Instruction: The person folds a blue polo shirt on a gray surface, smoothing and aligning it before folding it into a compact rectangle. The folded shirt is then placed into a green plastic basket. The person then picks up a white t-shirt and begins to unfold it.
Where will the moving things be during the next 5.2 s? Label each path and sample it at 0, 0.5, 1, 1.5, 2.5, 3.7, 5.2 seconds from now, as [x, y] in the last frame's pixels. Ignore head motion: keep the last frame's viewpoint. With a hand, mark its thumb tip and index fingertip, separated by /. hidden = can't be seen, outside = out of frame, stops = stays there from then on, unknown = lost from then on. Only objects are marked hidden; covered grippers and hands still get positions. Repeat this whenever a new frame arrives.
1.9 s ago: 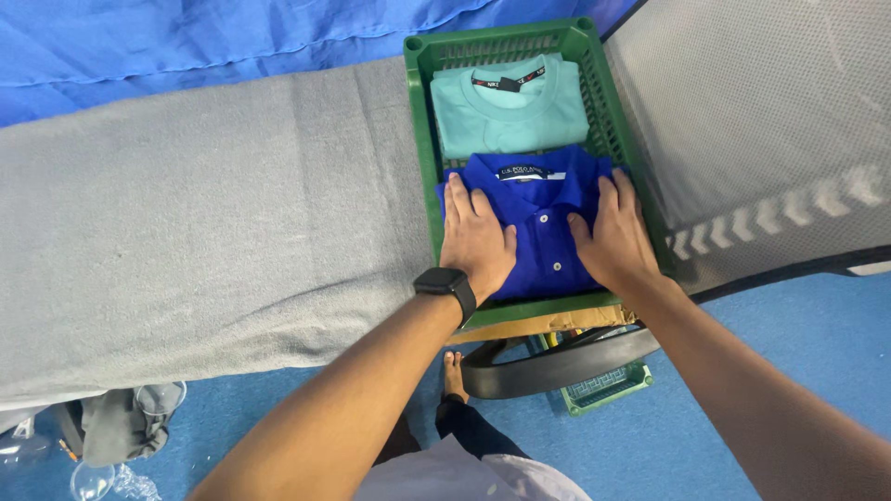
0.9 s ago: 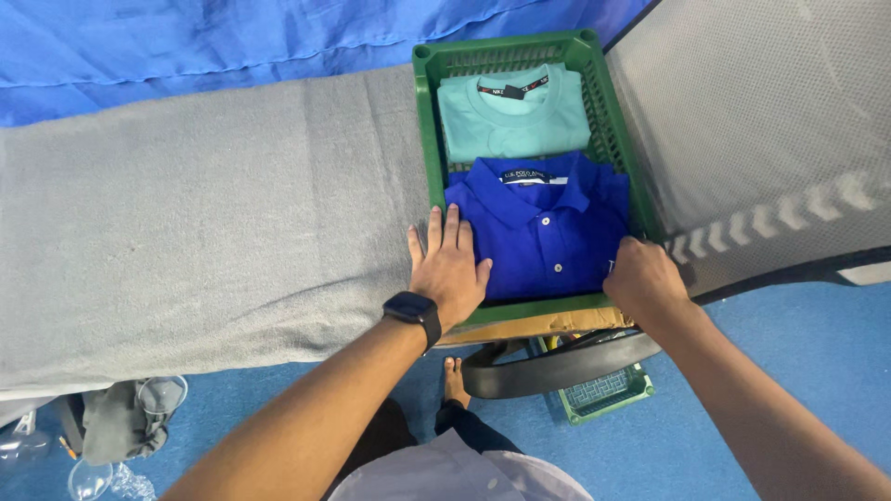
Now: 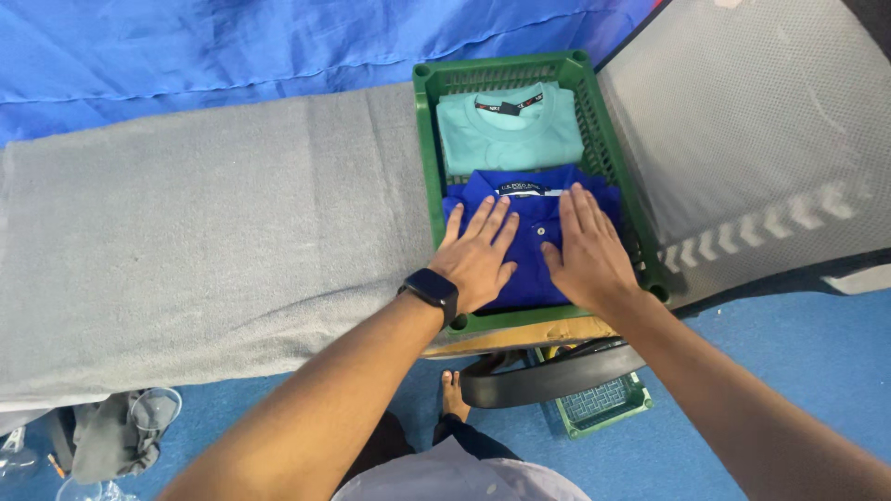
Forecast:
left hand: [512, 266]/[508, 213] [530, 292]/[547, 240] [521, 285]/[539, 250] [371, 278]/[375, 285] [58, 278]/[74, 278] outside outside
right hand: [549, 246]/[572, 194] [559, 281]/[568, 250] [549, 266]/[557, 243] [446, 254]/[444, 261] [56, 232]/[99, 244] outside outside/[93, 149]

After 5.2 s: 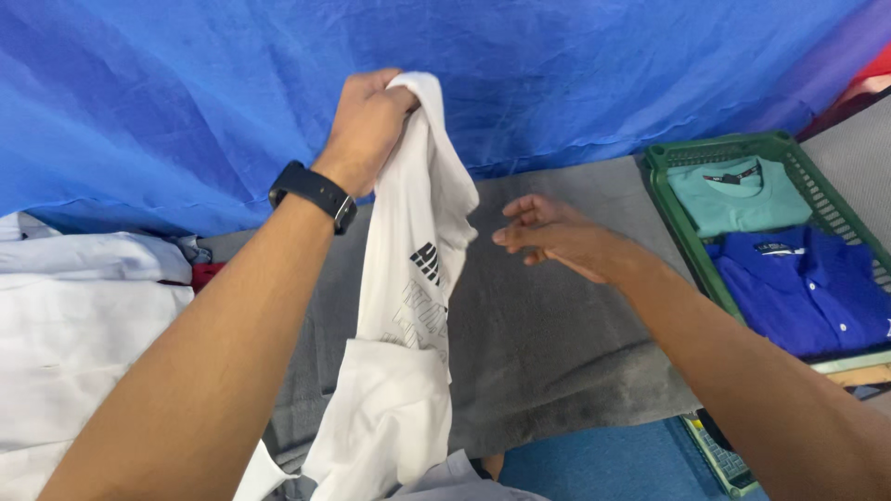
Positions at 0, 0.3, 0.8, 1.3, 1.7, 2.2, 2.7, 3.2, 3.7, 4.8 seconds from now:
white printed t-shirt: [411, 292] [433, 260] [488, 298] [455, 268] [422, 238] [449, 208] [451, 204] [451, 221] [432, 266] [431, 237]
left hand: [414, 92]/[432, 100] [505, 33]/[485, 51] [455, 346]/[422, 314] [377, 209]/[372, 211] [310, 81]/[311, 110] [446, 16]/[429, 24] [408, 113]/[355, 98] [423, 116]/[446, 103] [268, 266]/[271, 256] [478, 147]/[468, 155]
right hand: [502, 239]/[510, 215] [481, 161]/[480, 149] [590, 238]/[631, 221] [505, 311]/[508, 269] [542, 239]/[547, 243] [449, 188]/[463, 159] [522, 118]/[507, 138] [480, 203]/[476, 199] [556, 267]/[583, 246] [549, 116]/[545, 124]

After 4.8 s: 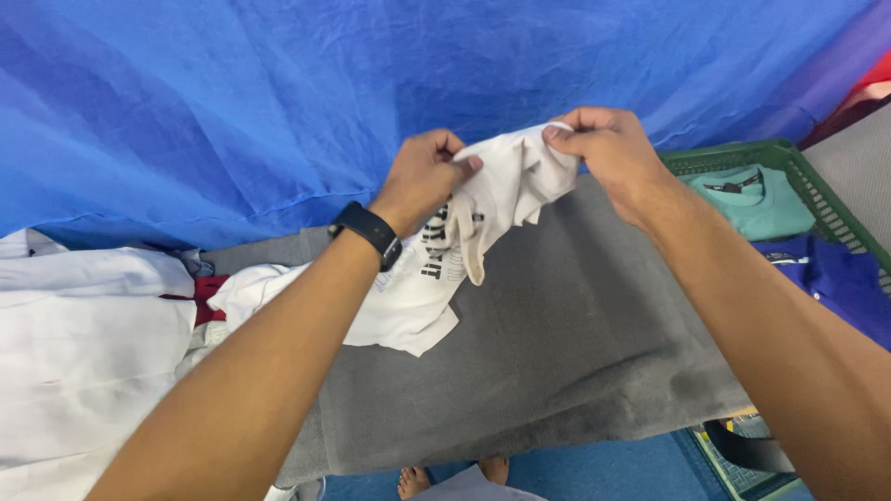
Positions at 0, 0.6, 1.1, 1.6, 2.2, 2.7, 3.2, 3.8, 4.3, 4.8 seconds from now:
white printed t-shirt: [432, 250] [467, 194] [481, 234] [498, 236] [767, 101] [530, 247] [513, 251] [516, 260] [493, 268] [486, 268]
left hand: [476, 162]/[467, 170] [549, 103]/[522, 76] [513, 165]/[505, 174] [419, 164]/[393, 151] unknown
right hand: [547, 131]/[543, 139] [665, 28]/[655, 38] [594, 150]/[597, 156] [627, 170]/[622, 172] [851, 47]/outside [446, 331]/[443, 302] [435, 365]/[416, 308] [426, 380]/[414, 366] [523, 317]/[524, 317] [639, 287]/[679, 265]

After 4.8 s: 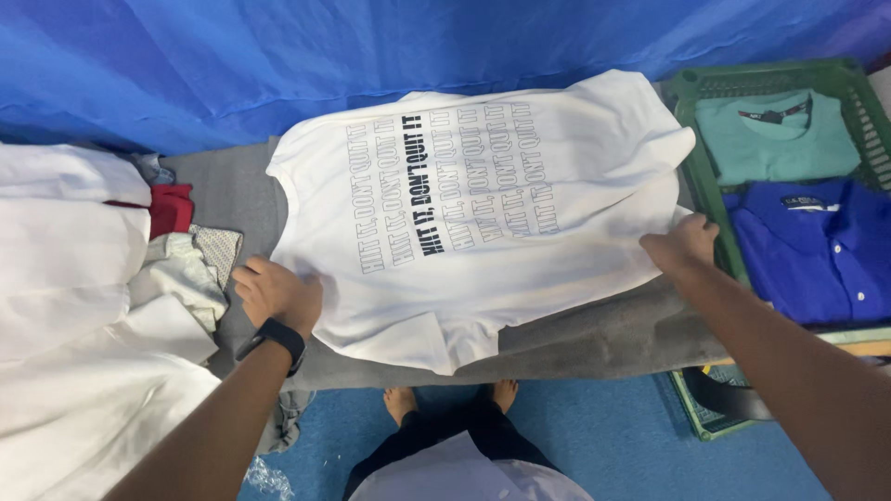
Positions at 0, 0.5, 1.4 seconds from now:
white printed t-shirt: [476, 212] [482, 215] [492, 187]
left hand: [313, 277]/[259, 268] [353, 335]/[338, 346] [340, 234]/[346, 224]
right hand: [642, 243]/[690, 222] [655, 207]/[667, 210] [683, 162]/[668, 171]

